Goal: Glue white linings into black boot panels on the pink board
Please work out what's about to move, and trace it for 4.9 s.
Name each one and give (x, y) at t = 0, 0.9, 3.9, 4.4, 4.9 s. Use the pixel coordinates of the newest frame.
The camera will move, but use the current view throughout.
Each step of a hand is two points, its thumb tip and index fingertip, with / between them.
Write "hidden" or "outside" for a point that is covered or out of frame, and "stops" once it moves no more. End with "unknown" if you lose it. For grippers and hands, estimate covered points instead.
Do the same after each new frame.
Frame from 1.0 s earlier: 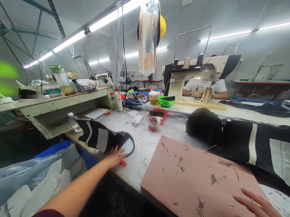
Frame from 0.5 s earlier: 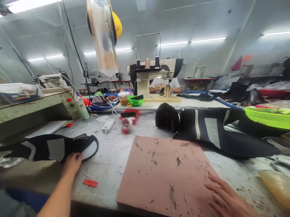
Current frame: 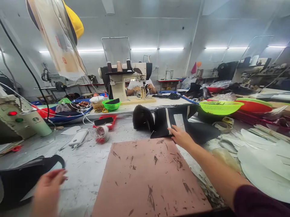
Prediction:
black boot panel with white lining: (20, 181) (20, 181) hidden outside outside
black boot panel with white strips: (184, 124) (140, 164) (158, 162) (158, 162) (153, 160)
left hand: (74, 171)/(78, 169) (132, 192)/(131, 174) unknown
right hand: (175, 138)/(168, 131) (148, 183)/(142, 165) unknown

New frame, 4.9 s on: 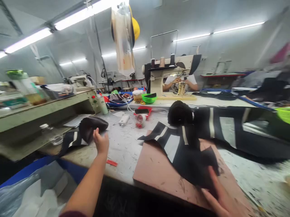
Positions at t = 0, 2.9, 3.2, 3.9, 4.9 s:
black boot panel with white lining: (85, 131) hidden hidden (127, 123) (127, 123)
black boot panel with white strips: (184, 151) hidden (185, 146) (192, 149) (191, 146)
white half-round lining: hidden outside outside (202, 179) (197, 176)
right hand: (204, 186)/(206, 167) outside outside (208, 178)/(216, 185) (205, 185)/(196, 170)

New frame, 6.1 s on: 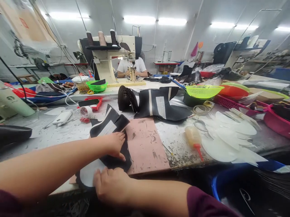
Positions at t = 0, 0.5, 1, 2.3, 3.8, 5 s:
black boot panel with white strips: (108, 145) (104, 151) (106, 153) (107, 156) (107, 153) (108, 152)
glue bottle with red nozzle: (193, 138) (193, 140) (189, 120) (135, 115) (138, 128) (142, 132)
left hand: (125, 160)/(128, 141) (117, 169)/(124, 141) (118, 169)/(124, 140) (120, 170)/(124, 141) (123, 172)/(125, 141) (120, 174)/(125, 140)
right hand: (99, 185)/(96, 170) (183, 129)/(192, 130) (190, 118)/(187, 118) (130, 116)/(136, 116) (133, 131)/(140, 126) (136, 137)/(144, 129)

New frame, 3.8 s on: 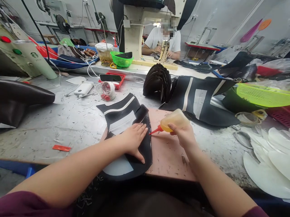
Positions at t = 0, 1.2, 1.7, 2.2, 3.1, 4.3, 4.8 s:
black boot panel with white strips: (128, 139) (128, 137) (126, 135) (141, 139) (137, 129) stops
white half-round lining: (119, 167) (119, 167) (112, 159) (126, 99) (120, 100) stops
glue bottle with red nozzle: (173, 121) (177, 128) (251, 142) (247, 152) (204, 137) (199, 140) (196, 148)
left hand: (144, 165)/(148, 129) (141, 165)/(148, 129) (139, 122)/(135, 116) (126, 137)/(134, 146) (157, 161)/(164, 130) (155, 162)/(164, 130) unknown
right hand: (167, 124)/(172, 119) (169, 132)/(176, 124) (242, 139)/(247, 128) (262, 157)/(234, 140) (193, 137)/(201, 134) (193, 141)/(195, 137) (193, 154)/(193, 146)

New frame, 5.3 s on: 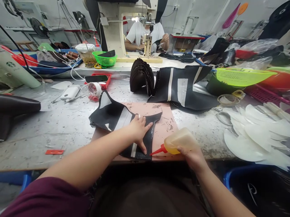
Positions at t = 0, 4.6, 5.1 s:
black boot panel with white strips: (185, 90) (136, 106) (133, 106)
glue bottle with red nozzle: (179, 142) (216, 129) (216, 129)
left hand: (144, 155)/(152, 122) (150, 117)/(140, 115) (130, 125)/(136, 126)
right hand: (176, 147)/(174, 141) (250, 126)/(259, 129) unknown

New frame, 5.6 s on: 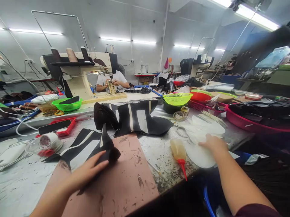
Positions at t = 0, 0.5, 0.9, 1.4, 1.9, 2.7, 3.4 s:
black boot panel with white strips: (98, 157) (97, 163) (95, 160) (100, 155) stops
white half-round lining: hidden hidden (218, 137) (147, 169) (158, 212) (120, 171) (184, 135)
white half-round lining: hidden hidden (219, 138) (149, 170) (160, 212) (216, 137) (215, 148)
right hand: (200, 142)/(206, 139) (204, 138)/(209, 141) (219, 132)/(217, 134) (176, 177)/(168, 170) outside/(161, 211) (224, 141)/(222, 143) (210, 158)/(205, 152)

